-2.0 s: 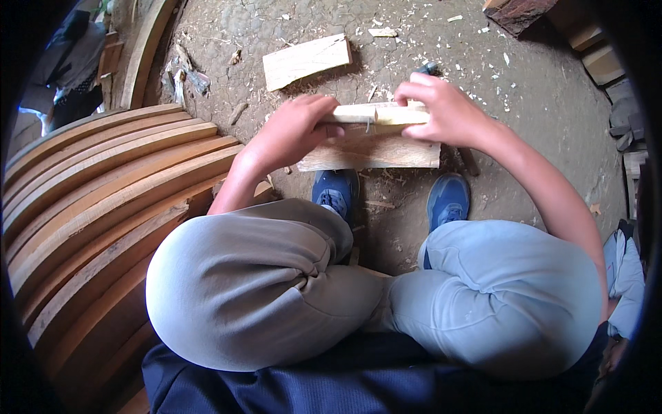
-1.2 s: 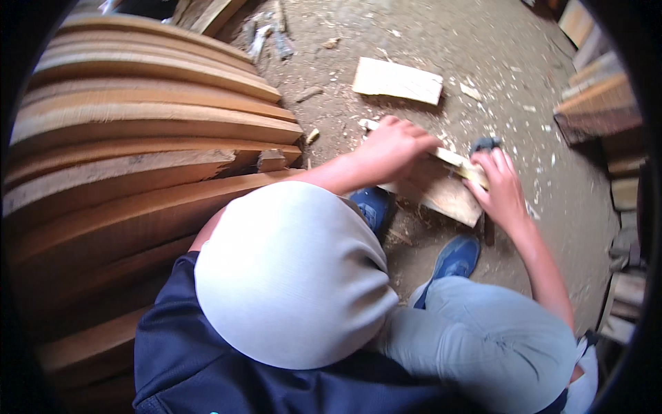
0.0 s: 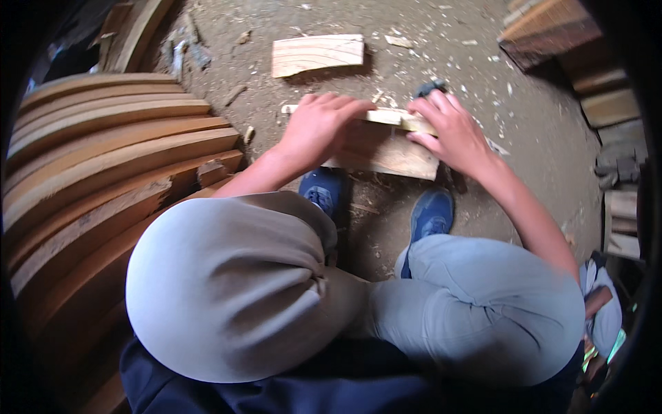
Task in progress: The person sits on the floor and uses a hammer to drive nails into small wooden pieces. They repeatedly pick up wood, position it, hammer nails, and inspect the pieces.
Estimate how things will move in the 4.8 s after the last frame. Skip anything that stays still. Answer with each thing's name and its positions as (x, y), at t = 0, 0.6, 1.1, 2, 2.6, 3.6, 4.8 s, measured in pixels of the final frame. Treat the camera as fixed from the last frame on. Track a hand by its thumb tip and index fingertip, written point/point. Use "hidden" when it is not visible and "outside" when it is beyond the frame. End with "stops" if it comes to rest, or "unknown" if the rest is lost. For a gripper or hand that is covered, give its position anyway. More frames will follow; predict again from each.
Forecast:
short wooden strip with nails: (364, 114) (364, 112) (362, 110) (364, 109) (362, 103) (361, 94) (336, 103)
long pointed wooden stick: (408, 121) (411, 121) (413, 119) (409, 120) (416, 116) (415, 99) (389, 105)
left hand: (347, 124)/(371, 105) (358, 120)/(362, 105) (349, 121)/(361, 101) (356, 120)/(360, 103) (356, 113)/(358, 98) (359, 108)/(357, 90) (330, 129)/(334, 103)
right hand: (420, 133)/(418, 106) (415, 106)/(411, 95) (506, 40)/(499, 36) (417, 105)/(412, 99) (469, 57)/(463, 52) (432, 76)/(430, 69) (412, 104)/(407, 86)

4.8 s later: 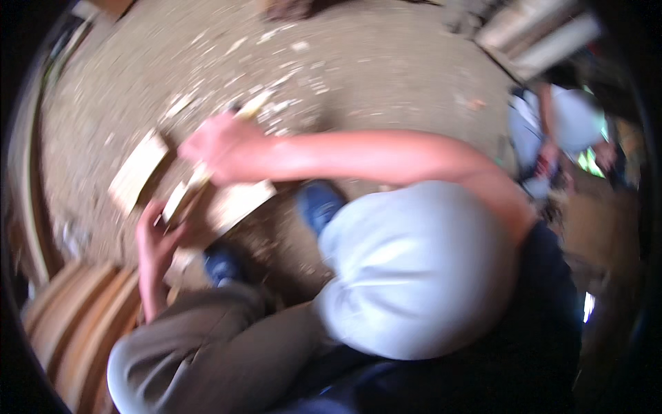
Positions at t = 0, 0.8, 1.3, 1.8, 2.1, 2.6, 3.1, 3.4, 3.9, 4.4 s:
short wooden strip with nails: (174, 201) (178, 206) (162, 205) (163, 205) (153, 208) (153, 211) (162, 213) (171, 214) (177, 212) (187, 212)
long pointed wooden stick: (204, 171) (249, 135) (235, 141) (235, 141) (226, 141) (224, 140) (235, 142) (245, 145) (239, 151) (228, 159)
left hand: (185, 223)/(173, 202) (182, 225)/(176, 207) (178, 225)/(168, 208) (179, 223)/(169, 211) (171, 220)/(147, 204) (172, 221)/(155, 201) (180, 224)/(169, 219) (185, 223)/(174, 222) (188, 219)/(180, 215) (197, 227)/(179, 210)
right hand: (213, 158)/(199, 147) (208, 171)/(203, 156) (198, 191)/(191, 179) (190, 200)/(185, 179) (198, 208)/(190, 182) (198, 208)/(189, 182) (205, 205)/(193, 186) (211, 203)/(201, 186) (218, 201)/(207, 184) (222, 200)/(205, 179)

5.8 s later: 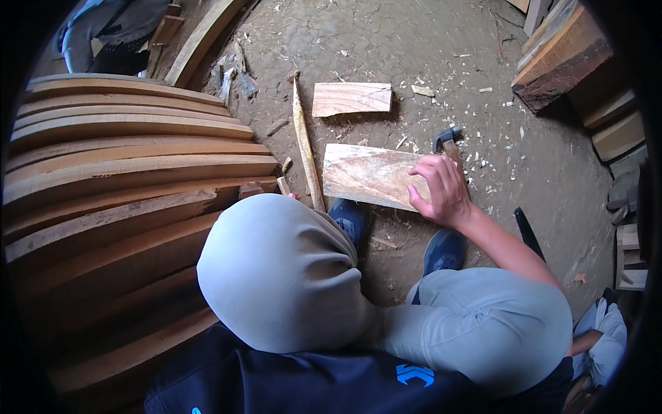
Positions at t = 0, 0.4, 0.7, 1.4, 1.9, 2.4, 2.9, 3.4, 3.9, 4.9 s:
short wooden strip with nails: (283, 187) (319, 109) (355, 91) (348, 98) stops
claw hammer with wooden handle: (455, 160) (455, 160) (455, 160) (455, 160) (455, 160) (454, 173) (466, 158) (514, 193) (532, 219) hidden
left hand: (292, 193)/(295, 195) (319, 120)/(310, 114) (353, 98)/(350, 88) (414, 143)/(418, 127) (374, 128)/(377, 118) (376, 143)/(369, 147) (381, 156)/(375, 148) (388, 182)/(387, 162) (307, 146)/(317, 174) unknown
right hand: (416, 186)/(417, 170) (416, 183)/(418, 167) (420, 184)/(423, 168) (429, 136)/(428, 129) (454, 138)/(454, 132) (463, 210)/(473, 202) (486, 186)/(491, 176) (534, 203)/(534, 199) (549, 254)/(550, 243) unknown

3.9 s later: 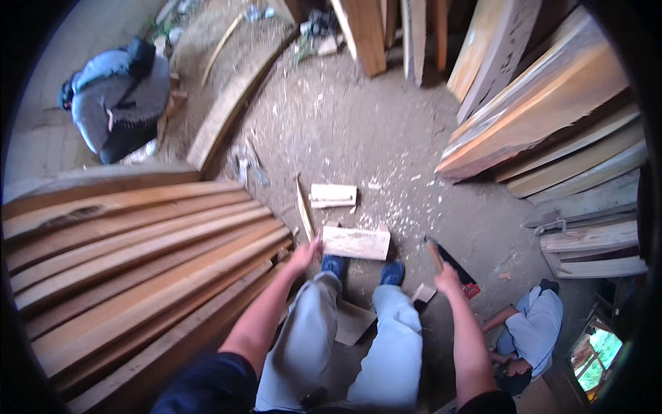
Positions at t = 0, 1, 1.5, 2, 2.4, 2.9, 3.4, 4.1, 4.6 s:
claw hammer with wooden handle: (434, 257) (499, 273) (519, 127) (436, 30) outside outside outside outside outside
left hand: (319, 238)/(323, 246) (246, 237)/(248, 249) (253, 257)/(250, 251) (240, 229)/(251, 229) (132, 182)/(142, 182) (119, 134)/(130, 139) (95, 98)/(105, 103) (100, 123)/(109, 128) (110, 112)/(121, 118)
right hand: (441, 275)/(445, 269) (504, 305)/(500, 301) (536, 161)/(531, 159) (467, 58)/(469, 65) outside outside outside outside outside

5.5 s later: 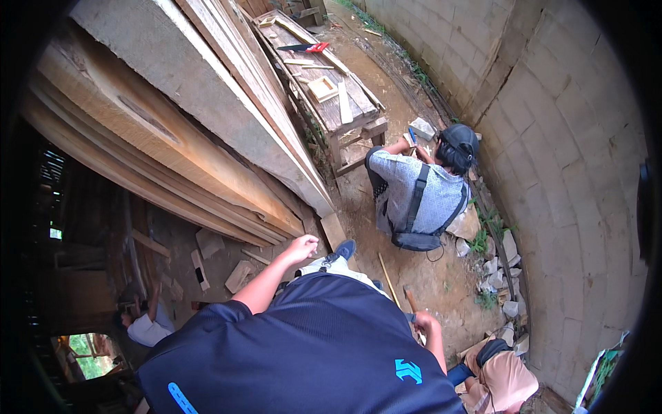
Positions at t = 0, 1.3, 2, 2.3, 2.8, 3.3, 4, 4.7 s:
claw hammer with wooden handle: (412, 302) (409, 279) (444, 306) (454, 314) (381, 239) (329, 215) (330, 177) (331, 168)
left hand: (314, 245)/(316, 242) (349, 242)/(347, 244) (329, 233)/(328, 233) (351, 255)/(349, 254) (364, 233)/(362, 251) (337, 222)/(338, 237) (334, 175)/(335, 184) (332, 167)/(336, 176)
right hand: (411, 317)/(411, 321) (409, 300)/(409, 306) (423, 351)/(423, 354) (449, 324)/(443, 330) (380, 265)/(390, 258) (323, 237)/(338, 219) (353, 161)/(355, 161) (352, 142)/(351, 144)

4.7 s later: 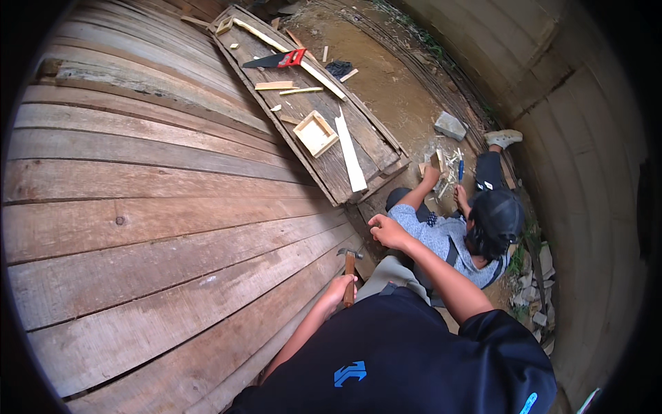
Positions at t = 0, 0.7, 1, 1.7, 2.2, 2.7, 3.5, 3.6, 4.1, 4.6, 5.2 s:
claw hammer with wooden handle: (350, 273) (350, 273) (353, 280) (355, 285) (356, 287) (352, 283) (348, 273) (350, 272) (347, 262) (348, 266) (346, 268)
thin pale wooden strip: (301, 91) (301, 91) (301, 91) (301, 94) (304, 93) (332, 112) (397, 185) (398, 189) (397, 187) (407, 189) (404, 197)
left hand: (351, 275)/(357, 280) (355, 278)/(357, 287) (357, 286)/(359, 296) (362, 296)/(362, 304) (361, 296)/(360, 304) (356, 287)/(356, 296) (352, 276)/(350, 286) (354, 274)/(352, 285) (351, 269)/(350, 278) stops
right hand: (372, 231)/(371, 225) (344, 140)/(343, 139) (326, 107)/(322, 104) (321, 97)/(323, 96) (319, 92)/(319, 94) (346, 128)/(347, 130) (385, 195)/(389, 195) (390, 195)/(393, 196) (393, 200)/(393, 201) (403, 200)/(399, 200) (412, 197)/(397, 202)

